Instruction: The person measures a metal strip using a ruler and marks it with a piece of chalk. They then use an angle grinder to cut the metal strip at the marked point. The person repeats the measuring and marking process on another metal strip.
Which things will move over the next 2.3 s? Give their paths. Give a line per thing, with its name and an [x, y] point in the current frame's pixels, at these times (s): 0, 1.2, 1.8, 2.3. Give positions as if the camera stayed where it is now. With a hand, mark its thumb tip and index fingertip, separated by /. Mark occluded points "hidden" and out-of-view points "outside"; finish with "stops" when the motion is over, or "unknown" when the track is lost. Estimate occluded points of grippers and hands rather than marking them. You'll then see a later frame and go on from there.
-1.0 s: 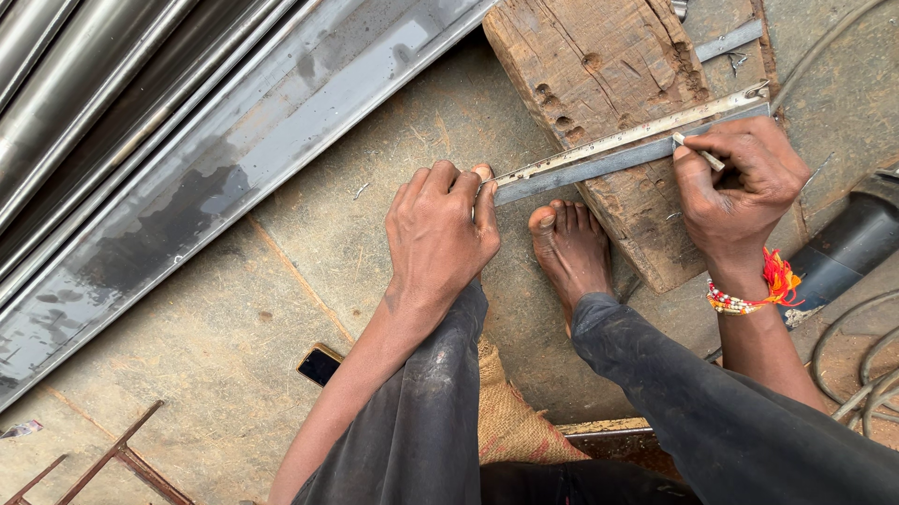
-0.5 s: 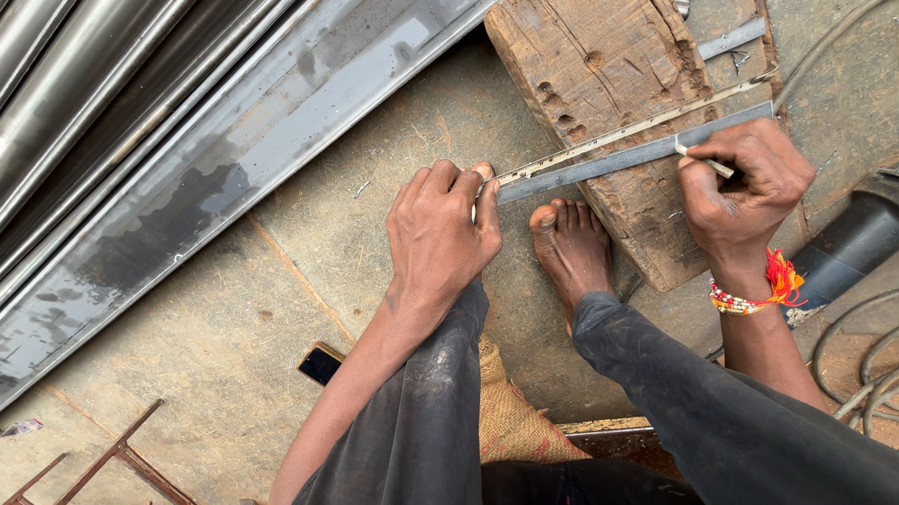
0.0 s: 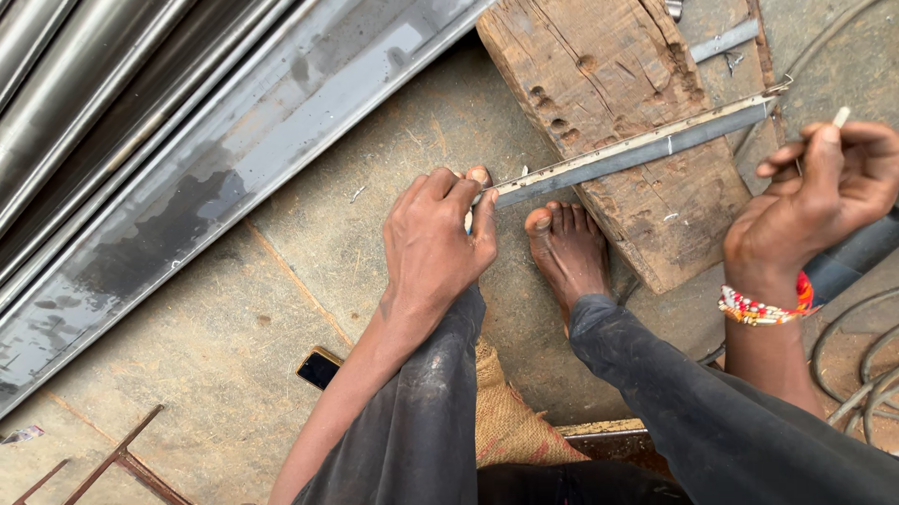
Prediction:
cream tape measure: [611, 150] [615, 149] [535, 159] [591, 90]
white chalk stick: [836, 123] [790, 106] [718, 147] hidden
left hand: [488, 198]/[478, 187] [482, 200]/[469, 185] [601, 160]/[559, 74] [400, 229]/[360, 200]
right hand: [817, 129]/[825, 127] [760, 102]/[775, 93] [673, 180]/[698, 132] [633, 170]/[663, 120]

